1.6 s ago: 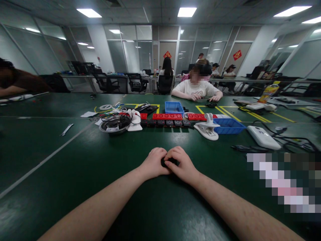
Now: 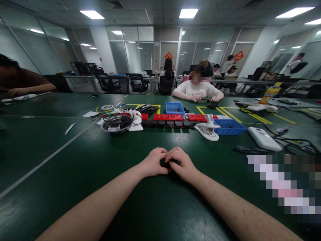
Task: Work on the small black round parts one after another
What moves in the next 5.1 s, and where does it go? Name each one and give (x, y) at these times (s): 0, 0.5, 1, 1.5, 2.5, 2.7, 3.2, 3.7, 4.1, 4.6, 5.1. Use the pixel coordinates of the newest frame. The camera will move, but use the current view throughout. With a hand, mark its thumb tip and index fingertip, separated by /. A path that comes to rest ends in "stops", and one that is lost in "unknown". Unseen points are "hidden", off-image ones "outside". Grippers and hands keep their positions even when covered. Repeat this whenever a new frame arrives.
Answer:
black round plastic cap: (171, 162) (171, 161) (171, 160) (171, 160) (171, 163) (171, 159) (172, 160) (169, 163) (170, 160) (179, 152) (176, 157)
black round threaded ring: (165, 163) (167, 165) (166, 164) (166, 164) (165, 165) (166, 164) (165, 164) (164, 165) (165, 163) (164, 157) (177, 156)
left hand: (169, 171)/(170, 163) (178, 175)/(170, 157) (170, 170)/(169, 162) (174, 173)/(171, 156) (171, 173)/(173, 157) (174, 173)/(170, 156) (173, 172)/(170, 160) (169, 175)/(172, 162) (171, 169)/(171, 160) (168, 162)/(165, 157) (162, 146)/(161, 139)
right hand: (171, 162)/(167, 164) (171, 152)/(172, 154) (166, 161)/(167, 159) (169, 159)/(168, 156) (170, 163)/(163, 161) (168, 158)/(167, 154) (166, 160)/(168, 158) (173, 167)/(166, 172) (165, 163)/(168, 160) (176, 154)/(177, 149) (174, 158)/(172, 146)

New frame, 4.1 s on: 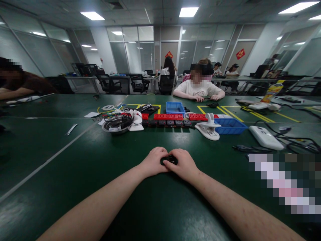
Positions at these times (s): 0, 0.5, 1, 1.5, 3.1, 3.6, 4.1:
black round plastic cap: (171, 159) (179, 151) (176, 157) (176, 158) outside hidden hidden
black round threaded ring: (165, 162) (164, 157) (177, 156) stops
left hand: (171, 168)/(171, 160) (168, 161)/(165, 157) (162, 145)/(161, 139) (156, 147)/(154, 143) (157, 150)/(151, 141) unknown
right hand: (165, 162)/(169, 159) (176, 153)/(177, 149) (175, 157)/(173, 146) (169, 157)/(169, 148) outside unknown

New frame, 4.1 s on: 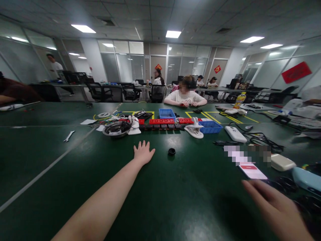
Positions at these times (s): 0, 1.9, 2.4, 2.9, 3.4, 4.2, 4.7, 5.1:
black round threaded ring: (172, 152) (318, 223) hidden hidden hidden hidden hidden hidden
black round plastic fitting: (272, 191) (272, 191) (272, 191) (274, 187) (222, 191) (165, 152) (169, 154) (168, 154)
right hand: (229, 178)/(223, 180) (315, 225)/outside (292, 193)/(290, 192) (265, 184)/(271, 188) (220, 195)/(220, 200) (168, 152)/(167, 153) (167, 152)/(166, 146) (166, 153)/(165, 148)

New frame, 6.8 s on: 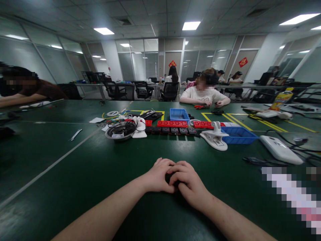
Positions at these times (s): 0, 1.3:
right hand: (181, 185)/(171, 189) (180, 181)/(170, 182)

